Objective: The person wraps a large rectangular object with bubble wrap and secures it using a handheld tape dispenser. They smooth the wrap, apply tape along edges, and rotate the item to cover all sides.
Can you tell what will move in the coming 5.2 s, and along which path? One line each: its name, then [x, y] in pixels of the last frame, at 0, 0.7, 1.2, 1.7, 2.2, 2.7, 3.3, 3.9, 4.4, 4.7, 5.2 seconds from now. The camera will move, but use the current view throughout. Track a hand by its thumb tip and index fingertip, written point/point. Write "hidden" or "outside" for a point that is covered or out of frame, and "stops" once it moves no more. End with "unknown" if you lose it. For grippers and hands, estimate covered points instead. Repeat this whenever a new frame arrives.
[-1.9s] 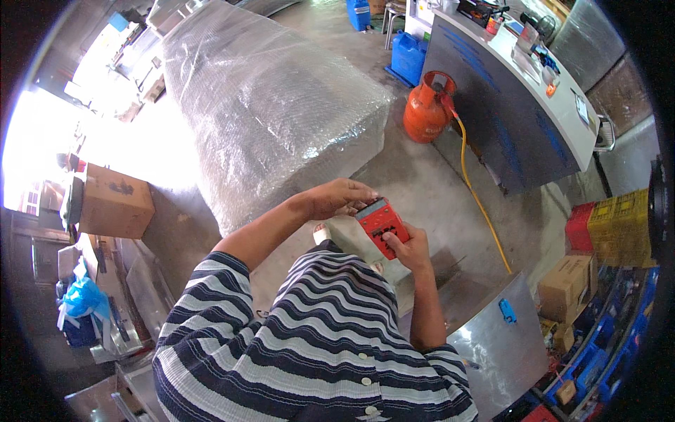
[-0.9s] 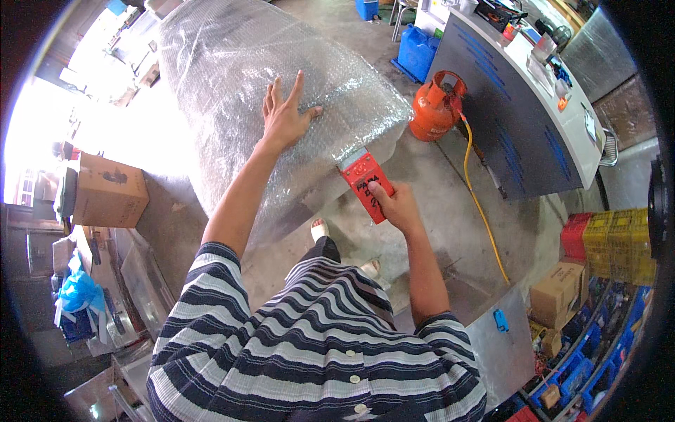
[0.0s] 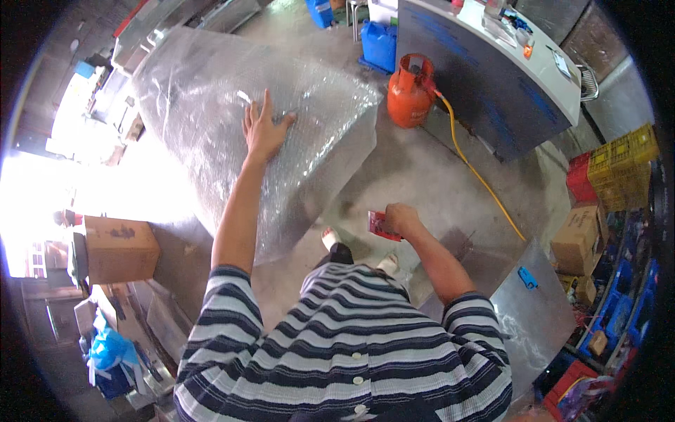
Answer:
red handheld tape dispenser: [382, 225] [329, 288] [298, 288] [294, 263] [306, 254] [312, 252] [344, 272] [416, 243] [458, 150] [450, 95] [365, 32]
left hand: [293, 110]/[267, 85] [303, 272]/[311, 269] [271, 256]/[280, 262] [228, 199]/[226, 193] [238, 198]/[214, 168] [239, 197]/[218, 169] [239, 199]/[218, 172] [310, 143]/[295, 105] [281, 76]/[253, 69] [266, 72]/[236, 79] [196, 70]/[182, 82]
right hand: [378, 221]/[393, 219] [338, 304]/[344, 285] [305, 300]/[317, 285] [294, 268]/[306, 269] [306, 252]/[312, 255] [312, 253]/[328, 261] [340, 273]/[357, 272] [416, 240]/[425, 254] [454, 145]/[464, 154] [448, 90]/[462, 99] [361, 27]/[372, 32]

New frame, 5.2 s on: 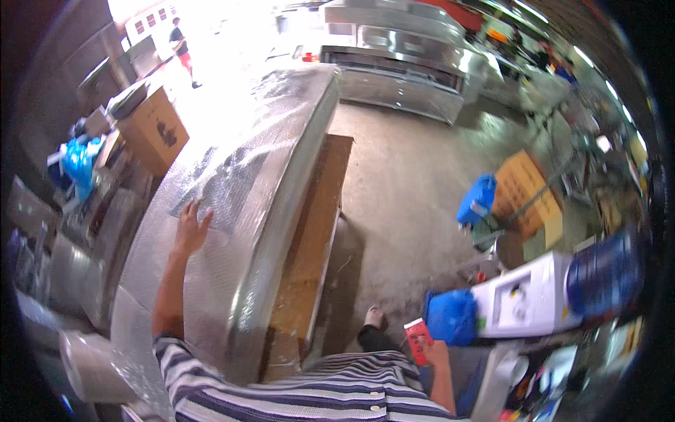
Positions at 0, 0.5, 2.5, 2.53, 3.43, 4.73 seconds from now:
red handheld tape dispenser: [419, 341] [439, 224] [300, 64] [301, 64] [302, 73] [308, 103]
left hand: [213, 214]/[200, 200] [282, 104]/[264, 102] [292, 53]/[287, 64] [294, 53]/[290, 63] [281, 85]/[273, 85] [310, 96]/[296, 96]
right hand: [420, 337]/[425, 344] [438, 217]/[444, 228] [301, 59]/[300, 65] [303, 59]/[301, 65] [301, 68]/[304, 74] [308, 99]/[309, 104]

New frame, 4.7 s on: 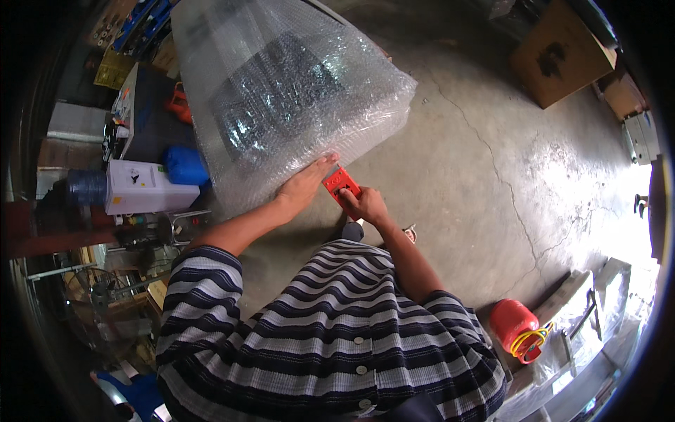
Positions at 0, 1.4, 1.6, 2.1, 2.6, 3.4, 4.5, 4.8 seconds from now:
red handheld tape dispenser: [343, 190] [271, 211] [288, 220] [296, 211] [306, 221] [394, 222] [389, 157] [379, 155]
left hand: [316, 182]/[332, 159] [238, 144]/[238, 133] [245, 145]/[224, 118] [240, 145]/[227, 118] [276, 211]/[289, 193] [389, 188]/[398, 198] [374, 137]/[388, 111] [358, 147]/[379, 125]
right hand: [341, 191]/[352, 198] [273, 217]/[290, 221] [285, 224]/[298, 227] [295, 213]/[303, 215] [301, 220]/[318, 230] [393, 230]/[402, 221] [379, 150]/[382, 151] [381, 154]/[384, 161]

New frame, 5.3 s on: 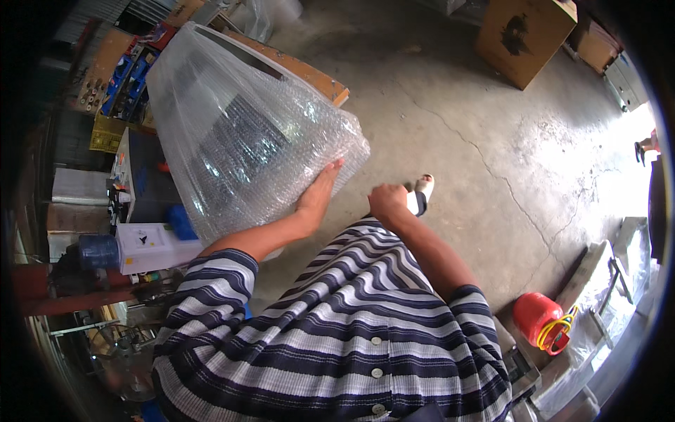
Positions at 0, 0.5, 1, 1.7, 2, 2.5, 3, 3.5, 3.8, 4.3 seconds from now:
red handheld tape dispenser: [390, 187] [426, 184] [448, 74] outside [290, 9] [239, 19] [218, 37] [206, 34] [187, 47] [195, 40]
left hand: [326, 189]/[337, 166] [346, 189]/[357, 189] [228, 66]/[219, 67] [256, 28]/[255, 33] [235, 36]/[227, 41] [234, 51]/[226, 52] [239, 40]/[229, 44] [208, 54]/[204, 60] [157, 132]/[156, 145] [167, 144]/[169, 151]
right hand: [367, 204]/[380, 203] [421, 176]/[435, 181] [444, 67]/[463, 77] outside [285, 2]/[293, 5] [232, 14]/[242, 18] [207, 32]/[219, 32] [200, 27]/[207, 32] [188, 42]/[187, 43] [196, 38]/[196, 36]

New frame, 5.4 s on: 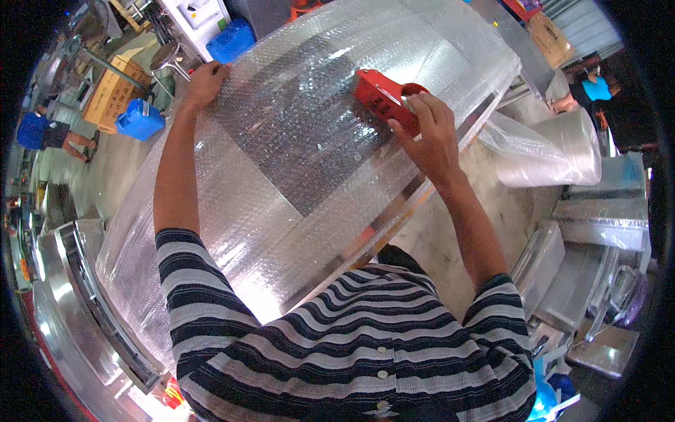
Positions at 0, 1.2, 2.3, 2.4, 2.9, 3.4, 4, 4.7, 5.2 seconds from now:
red handheld tape dispenser: [388, 101] [392, 103] [372, 89] [378, 90] [542, 158] [538, 172] [525, 111] [512, 72] [520, 94]
left hand: [232, 64]/[224, 69] [227, 61]/[219, 63] [318, 148]/[311, 144] [354, 178]/[348, 175] [494, 108]/[497, 98] [489, 86]/[489, 80] [494, 104]/[495, 92] [494, 60]/[486, 56] [485, 56]/[478, 39]
right hand: [397, 128]/[410, 109] [391, 233]/[382, 220] [369, 120]/[385, 114] [371, 119]/[386, 115] [540, 165]/[531, 158] [538, 175]/[531, 175] [529, 115]/[521, 122] [501, 64]/[501, 74] [514, 86]/[514, 97]

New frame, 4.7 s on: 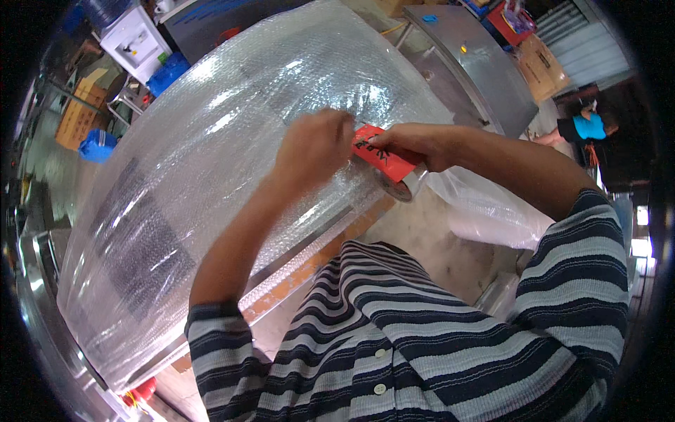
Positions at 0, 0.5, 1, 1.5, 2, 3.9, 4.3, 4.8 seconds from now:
red handheld tape dispenser: [384, 156] [402, 189] [393, 212] [395, 218] [371, 206] [417, 215] [454, 160] [414, 62]
left hand: [351, 139]/[349, 128] [358, 121]/[354, 92] [352, 119]/[349, 90] [343, 157]/[341, 113] [345, 219]/[371, 175] [329, 221]/[328, 198] [321, 52]/[291, 56] [261, 35]/[224, 62]
right hand: [365, 144]/[368, 159] [392, 176]/[393, 190] [397, 212]/[397, 226] [399, 217]/[394, 227] [373, 210]/[368, 211] [413, 217]/[416, 213] [450, 157]/[458, 167] [412, 58]/[410, 69]

